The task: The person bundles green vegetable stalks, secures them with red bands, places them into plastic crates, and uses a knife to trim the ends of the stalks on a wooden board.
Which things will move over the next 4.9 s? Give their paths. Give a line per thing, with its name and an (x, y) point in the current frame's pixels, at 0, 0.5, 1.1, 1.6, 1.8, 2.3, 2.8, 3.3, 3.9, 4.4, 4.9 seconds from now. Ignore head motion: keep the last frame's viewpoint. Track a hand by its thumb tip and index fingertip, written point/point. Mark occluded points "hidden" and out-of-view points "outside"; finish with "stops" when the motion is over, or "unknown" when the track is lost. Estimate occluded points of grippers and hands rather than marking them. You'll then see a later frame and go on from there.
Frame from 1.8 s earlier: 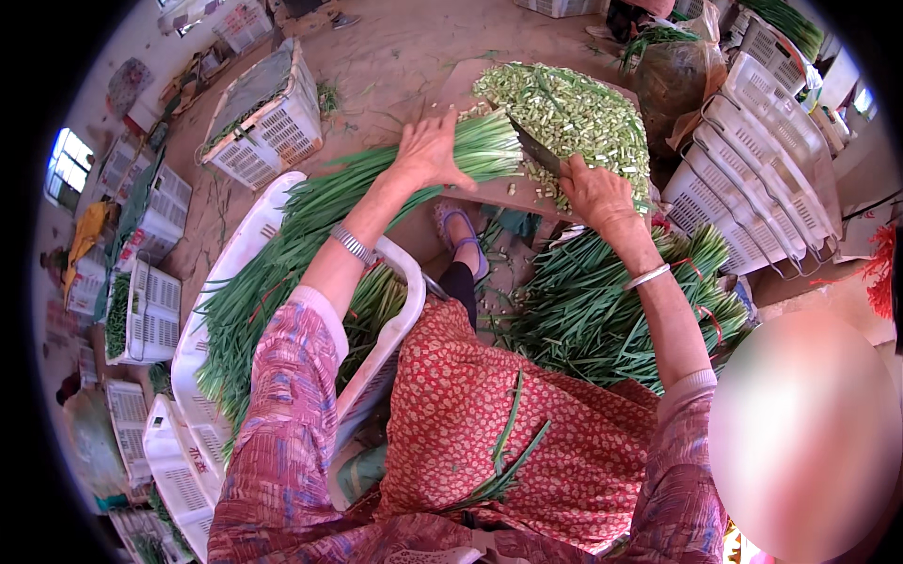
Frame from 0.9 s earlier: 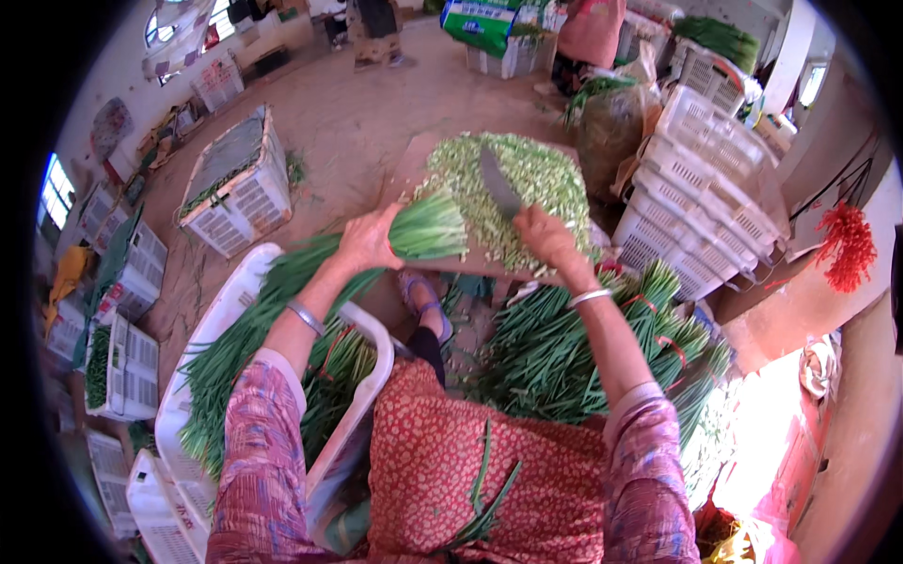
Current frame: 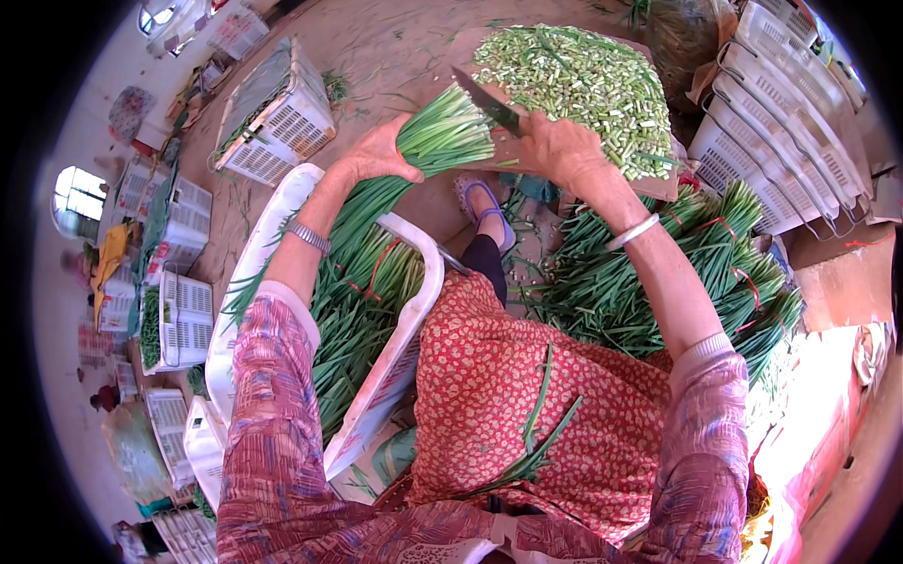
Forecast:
bundle of green chives with red band: (364, 195) (367, 192) (358, 192) (406, 196) (537, 264) (406, 318) (449, 393) (447, 413) (438, 421) (447, 418) (446, 428)
knife with wooden handle: (504, 114) (505, 131) (523, 109) (533, 123) stops
left hand: (419, 177)/(423, 129) (420, 177)/(425, 131) (417, 193)/(425, 134) (467, 328)/(556, 272) (457, 405)/(475, 321) (365, 381)/(419, 309) (406, 505)/(413, 416) (426, 488)/(439, 451) (417, 446)/(424, 414) (434, 452)/(435, 423) (441, 456)/(442, 426)
right hand: (522, 135)/(535, 125) (511, 140)/(524, 131) (535, 113)/(556, 76) (522, 357)/(520, 273) (565, 384)/(551, 328) (460, 469)/(476, 370) (440, 438)/(435, 376) (447, 447)/(445, 411) (470, 424)/(474, 389) (635, 376)/(660, 341) (474, 416)/(464, 393)

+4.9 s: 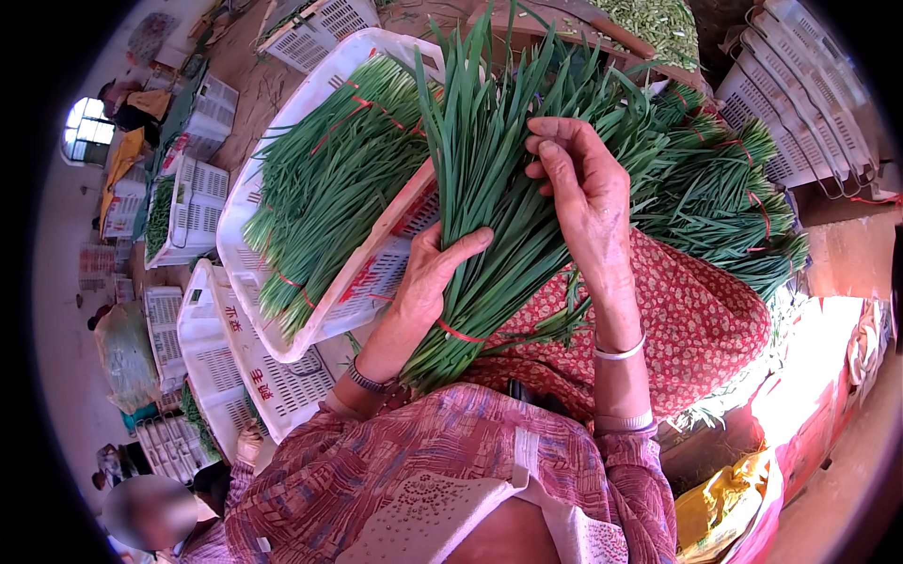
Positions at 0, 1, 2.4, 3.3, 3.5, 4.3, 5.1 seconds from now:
bundle of green chives with red band: (497, 211) (495, 211) (566, 173) (465, 213) (472, 220) (471, 228) (494, 229)
left hand: (488, 238)/(489, 217) (483, 239)/(487, 218) (349, 18)/(358, 43) (445, 248)/(454, 208) (466, 269)/(453, 201) (467, 266)/(447, 201) (478, 267)/(474, 239)
right hand: (549, 146)/(540, 128) (504, 153)/(516, 147) (571, 205)/(537, 193) (556, 208)/(559, 191) (676, 208)/(686, 197) (540, 205)/(542, 210) (678, 174)/(662, 159)

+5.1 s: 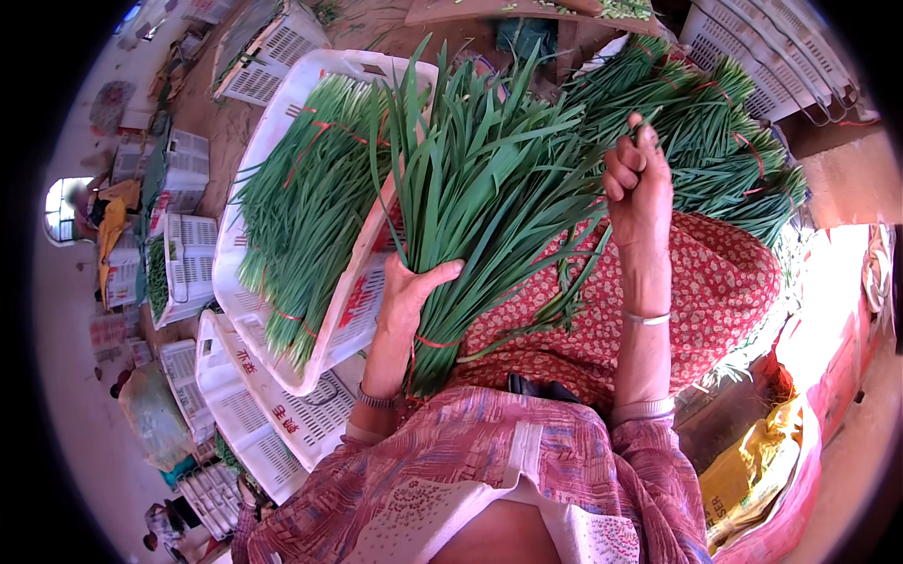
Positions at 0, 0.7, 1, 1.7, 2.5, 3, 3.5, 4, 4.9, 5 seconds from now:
bundle of green chives with red band: (468, 226) (494, 227) (493, 226) (493, 231) (488, 236) (456, 218) (429, 223) stops
left hand: (459, 267)/(451, 240) (479, 278)/(470, 251) (481, 280)/(466, 251) (482, 278)/(466, 244) (481, 278)/(470, 249) (450, 267)/(443, 234) (410, 254)/(396, 218) (407, 259)/(395, 223) (407, 265)/(397, 229) (410, 267)/(398, 230)
right hand: (646, 129)/(625, 117) (655, 88)/(639, 85) (548, 97)/(548, 90) (567, 149)/(563, 115) (522, 146)/(511, 150) (599, 120)/(604, 86) (600, 200)/(604, 186) (622, 156)/(622, 149) (673, 154)/(651, 157) (647, 133)/(636, 135)

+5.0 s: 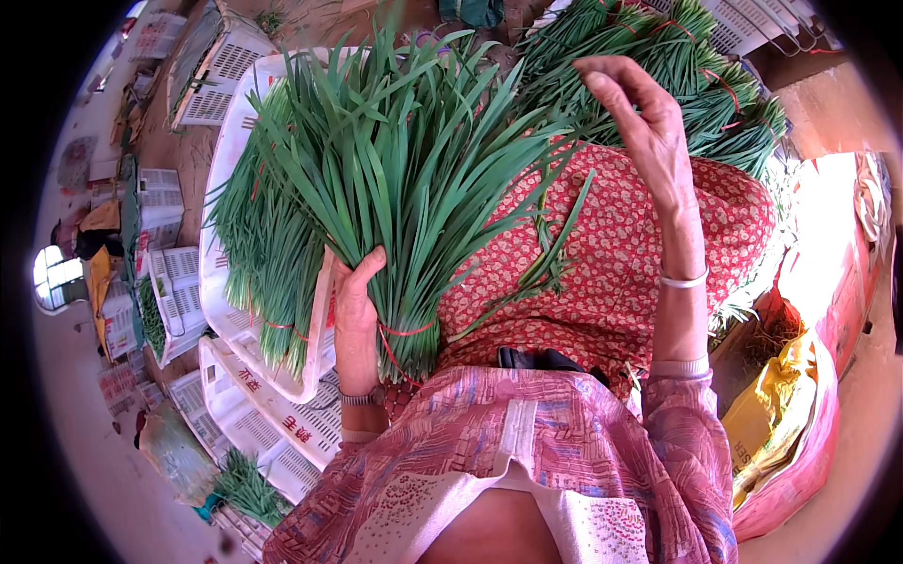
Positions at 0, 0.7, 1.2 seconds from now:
right hand: (604, 69)/(593, 74) (636, 73)/(621, 84) (614, 92)/(607, 93)

